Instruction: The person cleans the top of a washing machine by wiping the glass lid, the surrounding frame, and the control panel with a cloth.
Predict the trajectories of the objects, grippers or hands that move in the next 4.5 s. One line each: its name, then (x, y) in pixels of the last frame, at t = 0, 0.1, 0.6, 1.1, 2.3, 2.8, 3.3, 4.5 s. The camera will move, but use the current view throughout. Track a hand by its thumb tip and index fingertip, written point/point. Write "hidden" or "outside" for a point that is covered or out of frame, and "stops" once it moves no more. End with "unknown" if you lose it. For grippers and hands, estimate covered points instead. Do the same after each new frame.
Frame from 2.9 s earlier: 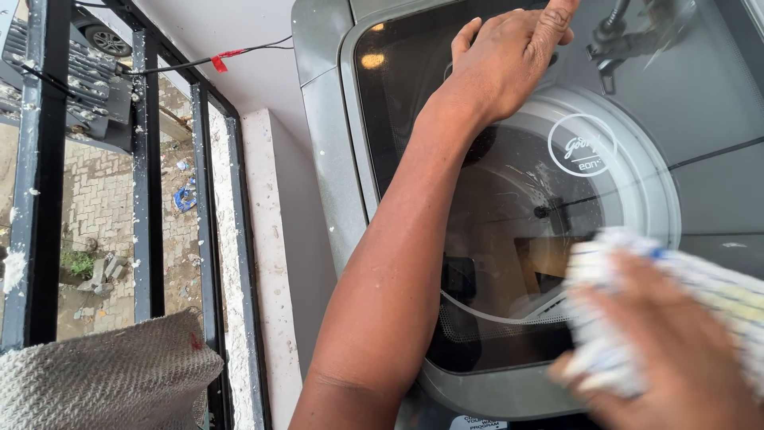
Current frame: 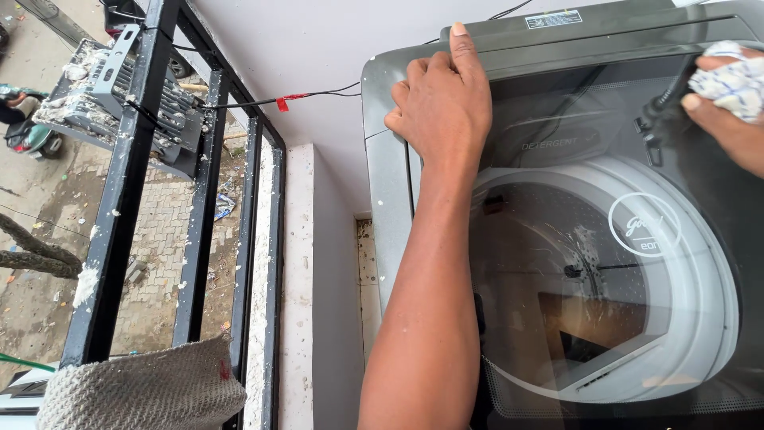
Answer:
white cloth with blue checks: (731, 84) (707, 77) (547, 199) (701, 286) (574, 355) (554, 360) (542, 373) (547, 345)
left hand: (463, 35)/(465, 69) (456, 36)/(464, 71) (445, 36)/(455, 72) (451, 33)/(458, 67) (450, 33)/(464, 74) (444, 36)/(456, 63) (437, 37)/(440, 86) (430, 32)/(438, 79)
right hand: (693, 102)/(707, 78) (672, 95)/(690, 70) (497, 243)/(486, 189) (703, 295)/(686, 255) (522, 390)/(517, 321) (506, 414)/(483, 347) (489, 428)/(469, 370) (488, 409)/(473, 338)

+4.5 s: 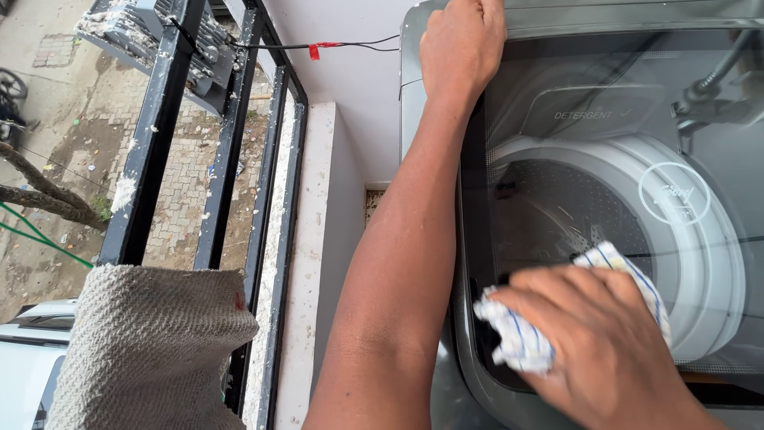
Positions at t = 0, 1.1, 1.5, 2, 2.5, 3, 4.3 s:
white cloth with blue checks: (575, 308) (578, 346) (694, 361) (702, 364) (645, 337) (582, 282) (467, 112)
left hand: outside/(487, 39) outside/(489, 34) outside/(503, 47) (572, 184)/(552, 150) (610, 289)/(586, 254) (669, 362)/(628, 257) (503, 131)/(493, 82)
right hand: (509, 365)/(501, 296) (538, 400)/(499, 352) (654, 423)/(619, 362) (675, 399)/(690, 338) (754, 354)/outside (723, 324)/(749, 292) (730, 328)/(716, 305)

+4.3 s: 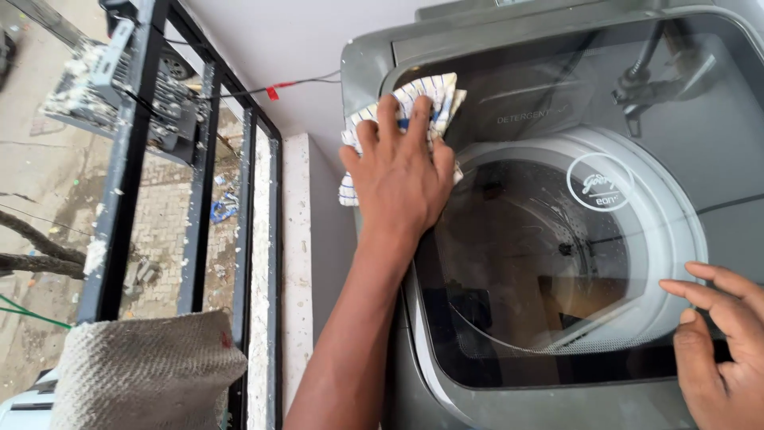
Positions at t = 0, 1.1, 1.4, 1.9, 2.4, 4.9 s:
white cloth with blue checks: (401, 136) (411, 162) (431, 209) (560, 342) (522, 323) (667, 313)
left hand: (438, 149)/(421, 105) (455, 184)/(428, 140) (471, 239)/(451, 185) (566, 396)/(586, 358) (523, 391)/(525, 342) unknown
right hand: (690, 313)/(673, 292) (682, 310)/(666, 293) (683, 310)/(668, 293) (645, 329)/(653, 284) (510, 401)/(537, 291) (610, 358)/(610, 307)

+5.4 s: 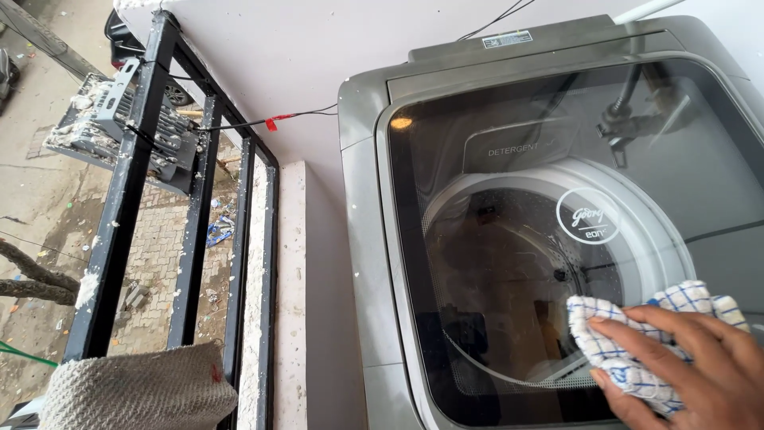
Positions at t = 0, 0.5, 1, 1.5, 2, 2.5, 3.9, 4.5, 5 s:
white cloth with blue checks: (654, 340) (658, 317) (628, 302) (676, 322) (588, 353) (699, 262) (652, 168) (661, 233) (522, 348)
right hand: (602, 383)/(604, 329) (618, 339)/(640, 285) (589, 336)/(593, 283) (631, 338)/(651, 295) (566, 402)/(561, 342) (646, 288)/(672, 246) (612, 190)/(640, 157) (608, 256)/(617, 213) (473, 394)/(454, 344)

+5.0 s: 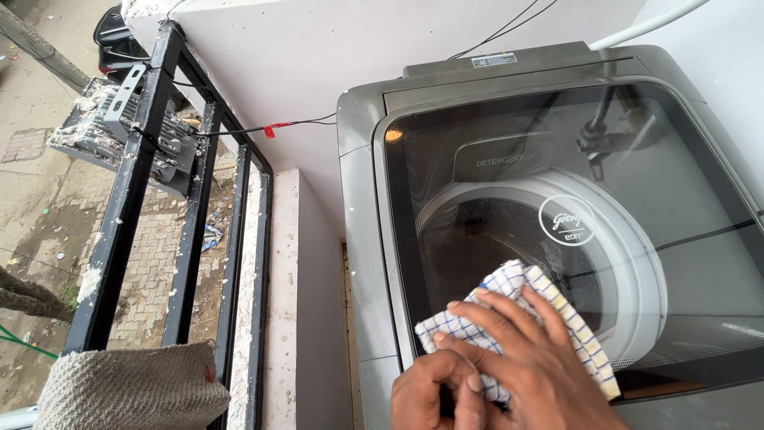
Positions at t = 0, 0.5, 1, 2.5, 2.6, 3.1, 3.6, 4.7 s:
white cloth with blue checks: (519, 331) (642, 234) (673, 260) (656, 291) (622, 311) (561, 290) (548, 221) (417, 126)
left hand: (470, 369)/(459, 369) (461, 365)/(457, 367) (468, 371)/(468, 371) (483, 372)/(479, 375) (482, 371)/(480, 373) (464, 371)/(472, 369) (470, 370)/(471, 371) (438, 354)/(463, 371)
right hand: (473, 375)/(456, 328) (593, 274)/(595, 223) (629, 298)/(635, 246) (602, 309)/(607, 250) (557, 336)/(558, 271) (506, 321)/(490, 264) (491, 244)/(485, 196) (375, 146)/(369, 120)

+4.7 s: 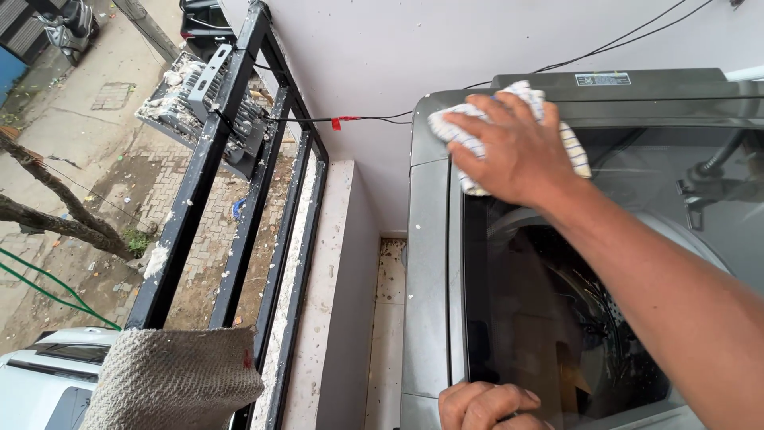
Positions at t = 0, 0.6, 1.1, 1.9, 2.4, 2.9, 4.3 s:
white cloth with blue checks: (509, 137) (753, 132) (732, 221) (686, 422) (610, 386) (621, 367) (587, 207)
left hand: (504, 397)/(526, 419) (542, 402)/(536, 420) (532, 416)/(536, 404) (540, 422)/(550, 409) (552, 424)/(551, 397) outside/(658, 356) (645, 250)/(610, 172)
right hand: (458, 154)/(453, 123) (704, 133)/(715, 99) unknown

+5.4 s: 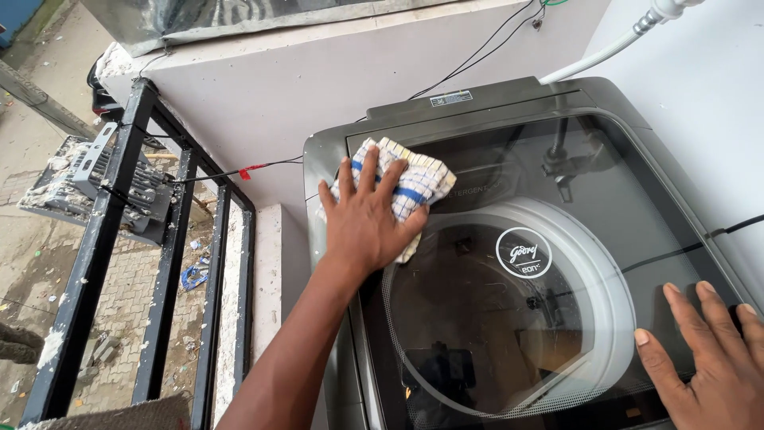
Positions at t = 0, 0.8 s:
white cloth with blue checks: (392, 193) (540, 295)
left hand: (422, 213)/(400, 165) (561, 345)/(566, 272)

